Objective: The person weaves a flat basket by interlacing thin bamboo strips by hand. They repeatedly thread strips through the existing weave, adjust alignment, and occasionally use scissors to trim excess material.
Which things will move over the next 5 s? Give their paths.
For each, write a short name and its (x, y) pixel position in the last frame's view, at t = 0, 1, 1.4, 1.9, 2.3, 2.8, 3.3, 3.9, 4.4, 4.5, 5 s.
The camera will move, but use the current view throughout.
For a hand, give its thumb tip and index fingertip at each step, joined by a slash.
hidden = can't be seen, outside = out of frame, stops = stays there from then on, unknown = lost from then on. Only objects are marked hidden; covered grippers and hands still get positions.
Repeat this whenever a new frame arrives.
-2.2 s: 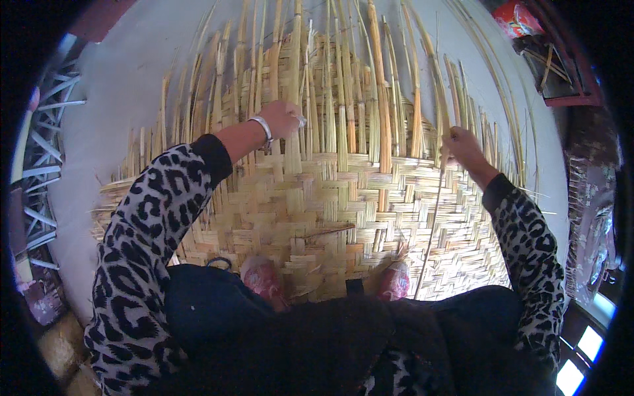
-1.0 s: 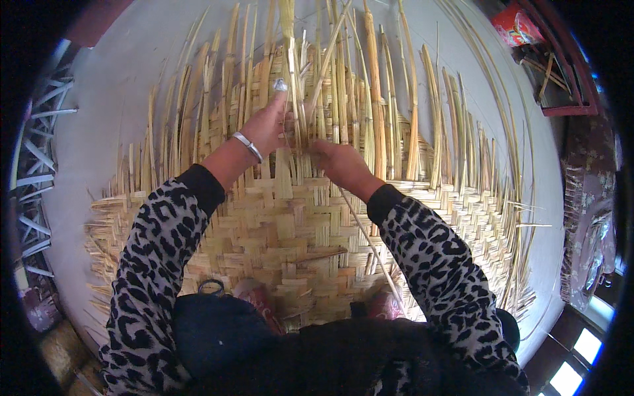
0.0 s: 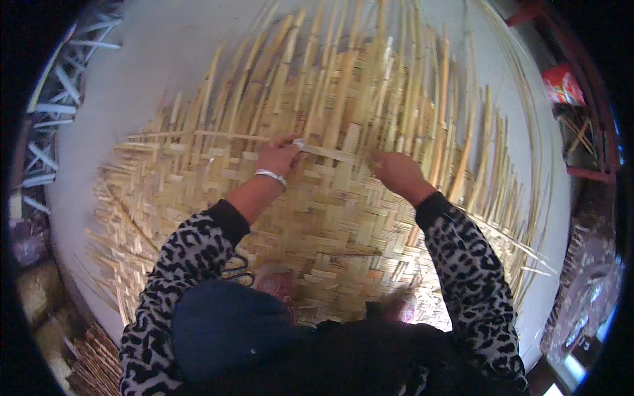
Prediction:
long thin bamboo strip: (337, 155) (325, 159) (340, 162) (366, 167) (372, 169) (378, 166) (378, 166) stops
left hand: (299, 145)/(300, 139) (283, 153)/(286, 144) (283, 151)/(285, 143) (353, 152)/(350, 145) (372, 150)/(360, 142) (370, 168)/(350, 155) (368, 170)/(350, 154) (376, 164)/(353, 153) stops
right hand: (373, 166)/(376, 161) (377, 171)/(385, 169) (390, 175)/(393, 175) (389, 173)/(390, 176) (387, 173)/(387, 170) (389, 171)/(389, 168) (387, 169)/(388, 167) (394, 166)/(393, 161) (396, 166)/(392, 163) (391, 167)/(387, 163) (398, 166)/(395, 168)

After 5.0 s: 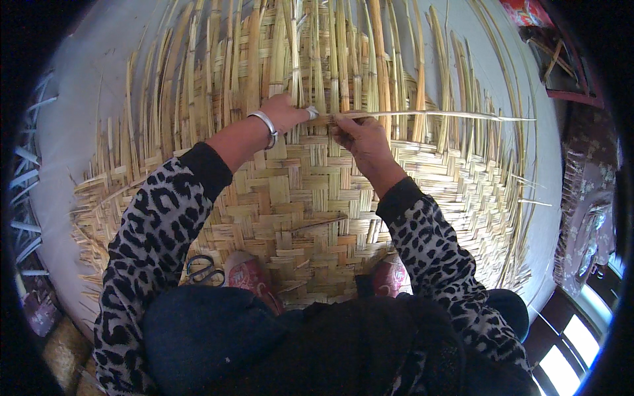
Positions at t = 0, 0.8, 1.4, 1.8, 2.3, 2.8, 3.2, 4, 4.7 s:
long thin bamboo strip: (321, 120) (330, 117) (334, 117) (333, 118) (328, 120) (286, 128) (282, 131) (290, 126) (265, 130)
left hand: (314, 113)/(291, 113) (319, 120)/(295, 111) (319, 120)/(293, 113) (321, 120)/(293, 113) (318, 119)/(293, 110) (259, 126)/(249, 122) (265, 125)/(249, 129) (266, 128)/(261, 125) (241, 132)/(236, 127)
right hand: (338, 114)/(336, 117) (353, 108)/(358, 107) (414, 111)/(418, 110) (404, 119)/(400, 126) (337, 121)/(350, 116) (332, 125)/(343, 121) (327, 128)/(338, 127) (331, 123)/(346, 121) (317, 127)/(329, 123)

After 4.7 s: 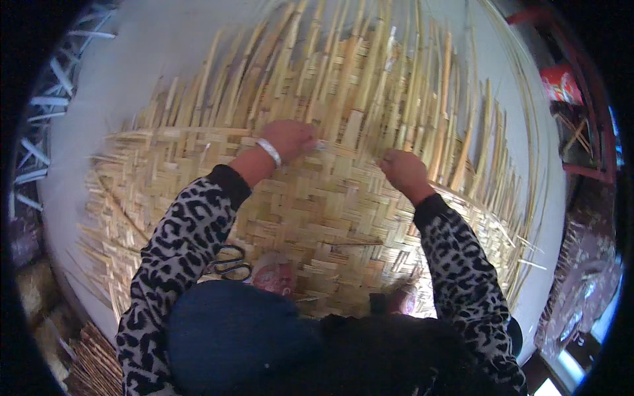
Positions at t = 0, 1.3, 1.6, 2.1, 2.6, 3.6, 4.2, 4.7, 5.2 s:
long thin bamboo strip: (337, 150) (324, 159) (324, 159) (324, 159) (324, 159) (324, 159) (318, 110) (299, 138) (297, 138)
left hand: (317, 145)/(311, 138) (318, 108)/(290, 113) (317, 100)/(307, 113) (325, 95)/(330, 107) (342, 119)/(334, 122) (330, 93)/(341, 89) (311, 83)/(309, 83) (269, 121)/(268, 114) (269, 123)/(268, 124)
right hand: (381, 163)/(390, 162) (347, 142)/(358, 147) (349, 144)/(359, 149) (341, 139)/(345, 136) (344, 139)/(345, 141) (343, 141)/(353, 139) (342, 148)/(339, 139) (339, 151)/(341, 143) (338, 151)/(341, 145)

